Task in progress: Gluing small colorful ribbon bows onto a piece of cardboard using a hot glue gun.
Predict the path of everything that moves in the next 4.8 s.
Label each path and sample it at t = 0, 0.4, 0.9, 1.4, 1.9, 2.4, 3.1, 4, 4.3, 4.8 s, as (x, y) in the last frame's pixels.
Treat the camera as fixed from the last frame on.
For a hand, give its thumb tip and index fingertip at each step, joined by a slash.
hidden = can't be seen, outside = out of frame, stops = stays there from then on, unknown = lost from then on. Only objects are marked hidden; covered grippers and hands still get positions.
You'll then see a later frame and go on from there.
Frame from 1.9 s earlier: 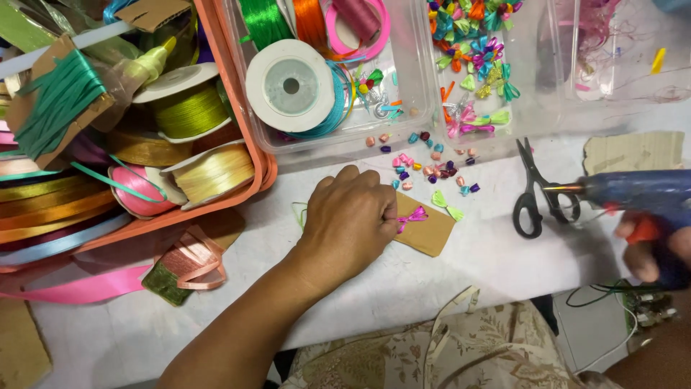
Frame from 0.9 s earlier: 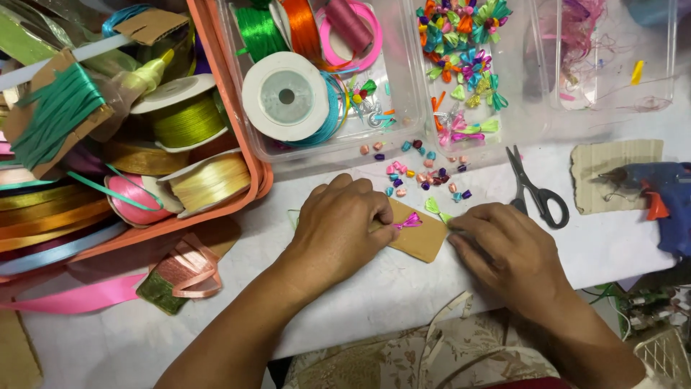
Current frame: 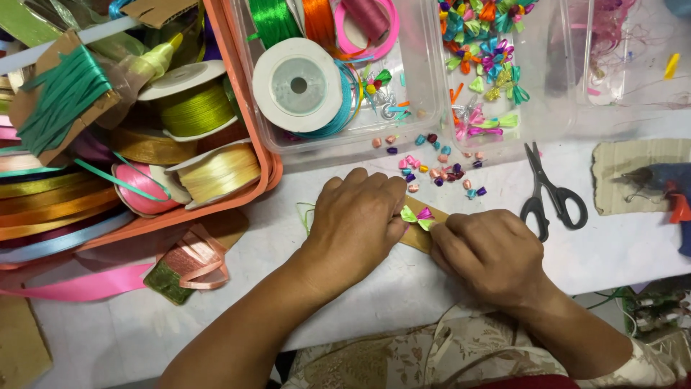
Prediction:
light green ribbon bow: (417, 219) (415, 219) (420, 225) (423, 225) (422, 225) (421, 225) (427, 219) (429, 216) (430, 217) (433, 200)
magenta ribbon bow: (421, 215) (421, 215) (423, 216) (422, 217) (421, 216) (422, 217) (421, 219) (414, 210) (427, 215) (438, 202)
left hand: (398, 218)/(392, 216) (399, 221)/(409, 204) (401, 223)/(409, 224) (400, 221)/(406, 225) (400, 222)/(405, 224) (398, 220)/(404, 225) (417, 207)/(409, 194) (420, 221)/(421, 212) (423, 217)/(423, 210) (423, 207)/(427, 199)
right hand: (434, 230)/(437, 229) (426, 228)/(431, 231) (426, 230)/(428, 228) (439, 237)/(429, 229) (431, 234)/(422, 224) (432, 234)/(430, 223) (439, 217)/(441, 215) (440, 208)/(439, 205) (443, 204)/(445, 209) (440, 219)/(436, 201)

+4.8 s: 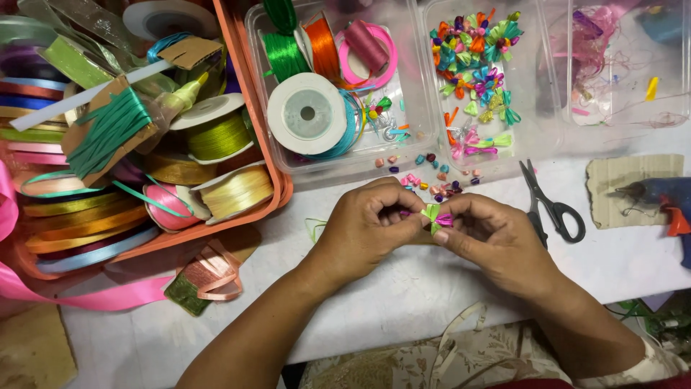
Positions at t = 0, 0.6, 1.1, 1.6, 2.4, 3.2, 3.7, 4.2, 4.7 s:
light green ribbon bow: (432, 217) (432, 230) (446, 218) (445, 216) (430, 214) (438, 208) (432, 211) (436, 211) (441, 210)
magenta ribbon bow: (436, 218) (445, 227) (438, 218) (435, 219) (435, 227) (423, 202) (425, 217) (431, 214) (441, 212)
left hand: (421, 223)/(425, 216) (428, 251)/(437, 226) (431, 231)/(432, 218) (433, 225)/(432, 211) (427, 225)/(428, 215) (426, 213)/(424, 203) (422, 218)/(426, 203) (430, 213)/(428, 181) (436, 209)/(439, 184)
right hand: (439, 235)/(435, 218) (447, 236)/(451, 236) (449, 227)/(447, 208) (443, 222)/(442, 201) (439, 202)/(433, 208) (435, 218)/(441, 223) (446, 220)/(444, 201) (438, 209)/(430, 213) (450, 201)/(440, 207)

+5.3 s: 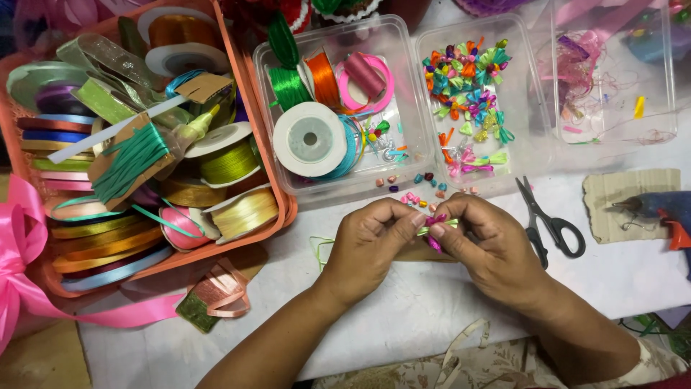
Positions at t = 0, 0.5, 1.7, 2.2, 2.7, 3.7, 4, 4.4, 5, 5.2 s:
blue hot glue gun: (668, 210) (668, 210) (672, 213) (669, 223) (663, 245) (507, 247) (507, 246) (503, 247) stops
light green ribbon bow: (441, 226) (438, 234) (430, 242) (427, 241) stops
magenta ribbon bow: (434, 230) (431, 236) (426, 241) (429, 240) (423, 242) (425, 245) (425, 245) (425, 242) stops
left hand: (423, 218)/(428, 222) (428, 231)/(431, 209) (426, 254)/(413, 238) (414, 244)/(409, 243) (408, 246)/(403, 241) (405, 250)/(403, 249) (406, 249)/(403, 249) (406, 246)/(401, 249) (406, 247)/(401, 253) (405, 249)/(406, 244)
right hand: (434, 227)/(432, 230) (451, 217)/(439, 218) (656, 249)/(662, 237) unknown

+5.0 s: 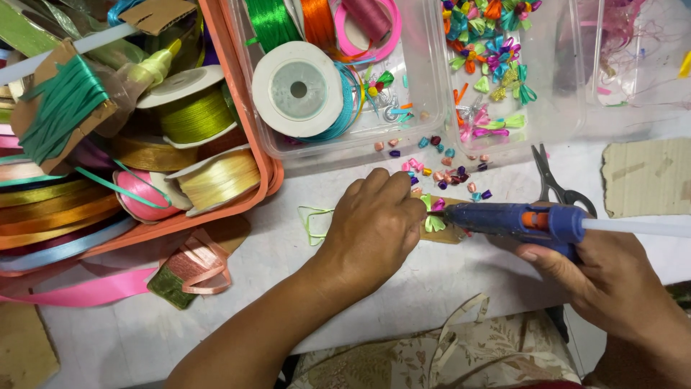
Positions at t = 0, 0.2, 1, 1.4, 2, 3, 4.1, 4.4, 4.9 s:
blue hot glue gun: (524, 221) (521, 222) (530, 220) (527, 225) (547, 225) (556, 216) outside stops
left hand: (411, 220)/(405, 226) (410, 222)/(412, 216) (412, 217)/(415, 220) (415, 216)/(417, 216) (412, 217)/(415, 217) (416, 217)/(421, 216) (413, 222)/(397, 217) (412, 223)/(402, 219) (409, 223)/(405, 212)
right hand: (533, 257)/(534, 236) (531, 256)/(531, 234) (537, 254)/(536, 236) (537, 259)/(537, 232) (552, 261)/(553, 225) (565, 253)/(563, 221) outside/(690, 202) (526, 214)/(523, 201) (481, 193)/(484, 186)

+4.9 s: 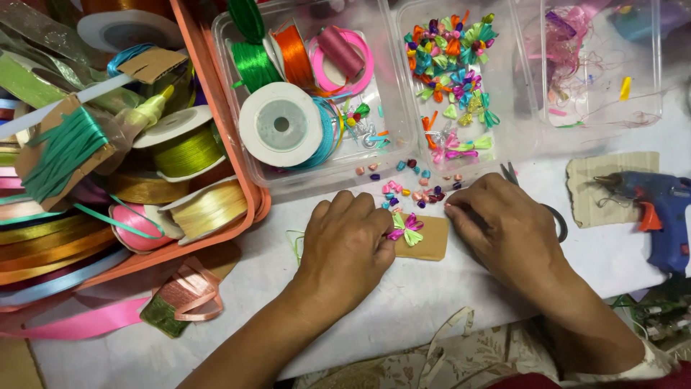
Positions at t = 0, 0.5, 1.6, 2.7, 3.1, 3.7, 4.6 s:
right hand: (451, 209)/(453, 202) (450, 231)/(458, 229) (436, 244)/(435, 232) (408, 235)/(405, 236) (409, 232)/(403, 229) (409, 230)/(410, 222) (407, 230)/(413, 226)

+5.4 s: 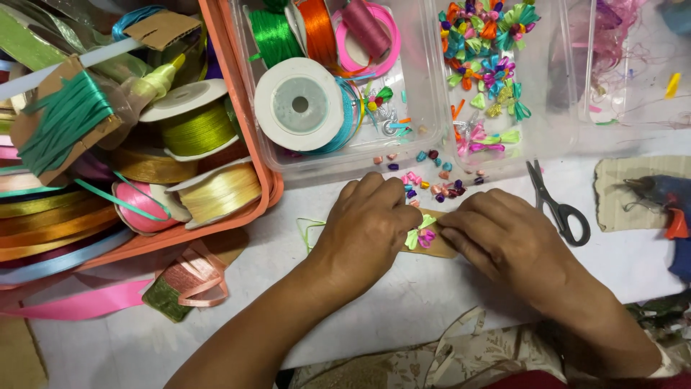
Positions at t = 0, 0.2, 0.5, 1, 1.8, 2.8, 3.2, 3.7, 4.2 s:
light green ribbon bow: (419, 230) (422, 222) (405, 206) (410, 210) (452, 233) (424, 230) (419, 228) (411, 225) (423, 229)
magenta ribbon bow: (424, 236) (421, 229) (408, 211) (412, 218) (453, 233) (421, 233) (416, 235) stops
tiny peach ribbon rosebud: hidden (421, 223) hidden hidden (453, 234) (424, 231) hidden hidden hidden
left hand: (410, 215)/(408, 228) (397, 222)/(416, 210) (382, 223)/(398, 210) (390, 219)/(402, 215) (391, 207)/(368, 209) (396, 237)/(391, 218) stops
right hand: (444, 232)/(440, 221) (437, 256)/(440, 247) (502, 225)/(501, 216) (423, 207)/(428, 197) (466, 243)/(478, 245) (425, 200)/(431, 197) (409, 203)/(417, 208) (411, 191)/(424, 201) (418, 182)/(428, 196)

